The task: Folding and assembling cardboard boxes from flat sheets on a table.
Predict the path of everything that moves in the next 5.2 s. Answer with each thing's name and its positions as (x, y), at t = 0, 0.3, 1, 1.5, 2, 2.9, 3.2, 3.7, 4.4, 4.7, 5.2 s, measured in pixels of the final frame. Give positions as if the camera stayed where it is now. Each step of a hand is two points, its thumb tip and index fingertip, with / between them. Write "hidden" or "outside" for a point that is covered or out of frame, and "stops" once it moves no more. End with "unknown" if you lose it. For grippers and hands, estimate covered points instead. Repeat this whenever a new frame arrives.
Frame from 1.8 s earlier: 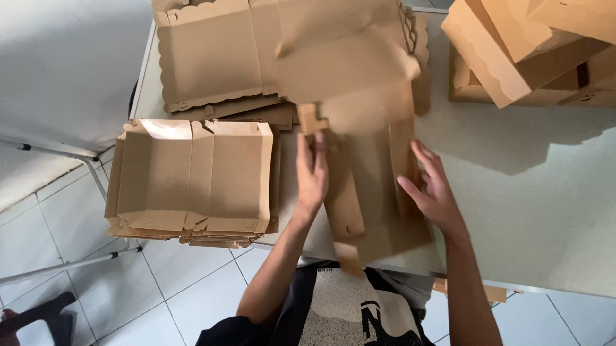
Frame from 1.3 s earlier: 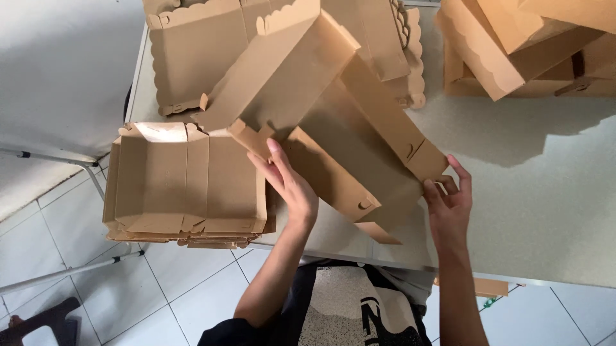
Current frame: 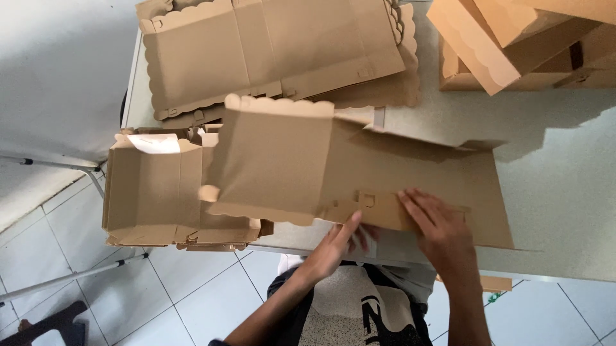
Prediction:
brown cardboard box blank with scalloped lid: (354, 173) (350, 177) (398, 155) (346, 123) (353, 118) stops
left hand: (354, 213)/(376, 248) (301, 229)/(305, 225) (301, 169)/(283, 140) (283, 179)/(282, 169) (323, 160)/(308, 128) (363, 169)/(368, 135) (395, 183)/(394, 140) (392, 181)/(388, 139) (392, 173)/(386, 145) stops
right hand: (428, 220)/(402, 195) (424, 213)/(410, 211) (449, 181)/(452, 182) (413, 132)/(406, 105) (384, 155)/(407, 124) (359, 158)/(384, 130) (393, 161)/(408, 122) (386, 144)/(397, 128) (391, 141)/(414, 137) (393, 162)/(413, 162) (378, 214)/(402, 205)

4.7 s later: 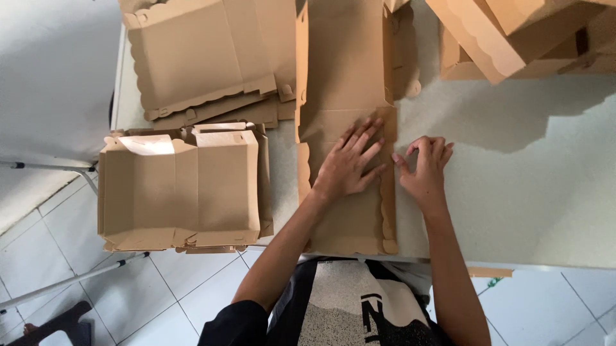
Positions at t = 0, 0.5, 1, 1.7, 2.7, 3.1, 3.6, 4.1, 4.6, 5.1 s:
brown cardboard box blank with scalloped lid: (346, 110) (345, 111) (346, 111) (352, 113) (359, 117) (362, 119) (367, 117) stops
left hand: (389, 168)/(385, 141) (387, 170)/(382, 142) (388, 169)/(382, 142) (349, 182)/(359, 146) (324, 194)/(326, 168) (326, 202)/(325, 173) (324, 169)/(324, 135) (319, 204)/(325, 168) (318, 192)/(324, 159) (324, 160)/(323, 125)
right hand: (391, 157)/(412, 157) (377, 210)/(402, 201) (384, 207)/(392, 209) (392, 160)/(405, 142) (331, 175)/(323, 144) (331, 175)/(325, 144) (333, 169)/(327, 138) stops

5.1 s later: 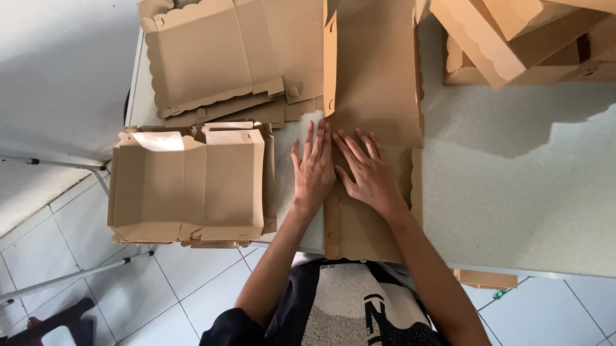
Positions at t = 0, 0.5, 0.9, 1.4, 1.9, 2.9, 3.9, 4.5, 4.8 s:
brown cardboard box blank with scalloped lid: (372, 117) (373, 118) (374, 119) (373, 119) (374, 117) (372, 115) (370, 108) (365, 103) (364, 102)
left hand: (329, 160)/(328, 125) (323, 218)/(331, 187) (328, 212)/(334, 186) (345, 249)/(333, 195) (328, 251)/(341, 217) (324, 239)/(319, 238) (325, 229)/(320, 227) (356, 217)/(366, 192) (357, 213)/(356, 184)
right hand: (336, 168)/(334, 137) (335, 166)/(333, 136) (337, 167)/(334, 136) (335, 165)/(333, 135) (350, 205)/(336, 174) (416, 248)/(429, 245) (410, 233)/(422, 234) (370, 209)/(369, 203) (354, 210)/(357, 183)

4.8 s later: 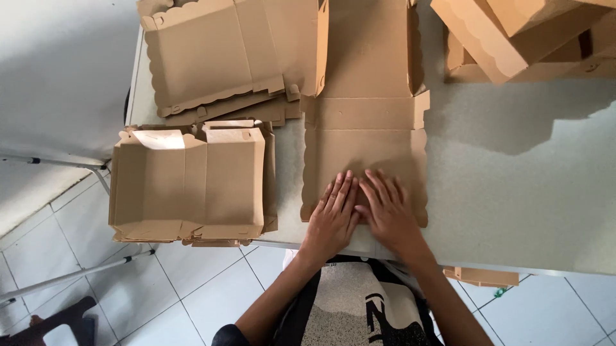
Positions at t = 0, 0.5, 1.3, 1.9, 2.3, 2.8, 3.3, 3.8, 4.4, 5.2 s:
brown cardboard box blank with scalloped lid: (366, 99) (364, 98) (365, 100) (364, 98) (365, 99) (362, 117) (366, 151) (375, 126) (368, 115) (368, 110)
left hand: (358, 211)/(357, 181) (358, 211)/(354, 183) (356, 217)/(358, 189) (367, 226)/(357, 186) (344, 227)/(344, 228) (336, 246)/(331, 224) (311, 215)/(312, 208) (322, 174)/(321, 186) (321, 169)/(303, 160) (372, 120)/(353, 88)
right hand: (356, 208)/(359, 181) (359, 208)/(358, 178) (360, 216)/(358, 184) (372, 215)/(372, 182) (401, 234)/(395, 209) (431, 232)/(434, 231) (457, 228)/(457, 226) (426, 182)/(418, 163) (408, 159)/(446, 126) (387, 179)/(402, 151)

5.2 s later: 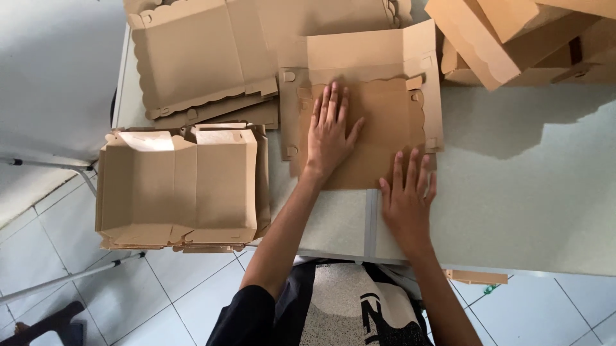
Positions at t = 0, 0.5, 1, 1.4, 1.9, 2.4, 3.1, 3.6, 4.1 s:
brown cardboard box blank with scalloped lid: (362, 111) (357, 115) (358, 116) (360, 117) (360, 124) (368, 139) (325, 131) (312, 152) (310, 166)
left hand: (366, 121)/(347, 89) (372, 193)/(373, 162) (375, 192)/(369, 159) (340, 154)/(315, 124) (337, 160)/(311, 131) (330, 177)/(301, 154) (339, 210)/(342, 197) (346, 224)/(345, 224) (379, 249)/(385, 212)
right hand: (381, 181)/(396, 154) (383, 168)/(395, 141) (362, 124)/(375, 95) (365, 161)/(371, 130) (381, 192)/(393, 160) (413, 202)/(425, 171) (376, 210)/(405, 170) (370, 222)/(389, 176) (414, 142)/(398, 117)

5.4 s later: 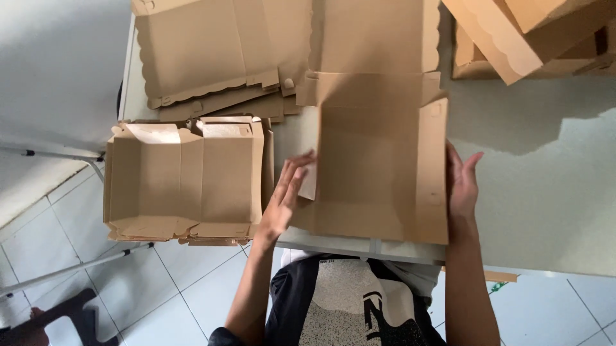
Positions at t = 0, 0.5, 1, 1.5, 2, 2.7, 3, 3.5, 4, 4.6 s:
left hand: (307, 176)/(324, 167) (332, 171)/(335, 143) (341, 182)/(342, 151) (336, 208)/(330, 179) (339, 148)/(332, 119) (338, 199)/(329, 169) (341, 142)/(330, 114) (339, 199)/(328, 170) (339, 137)/(326, 110) (339, 193)/(330, 163)
right hand: (484, 160)/(443, 132) (414, 163)/(410, 130) (341, 190)/(349, 148) (338, 202)/(340, 157) stops

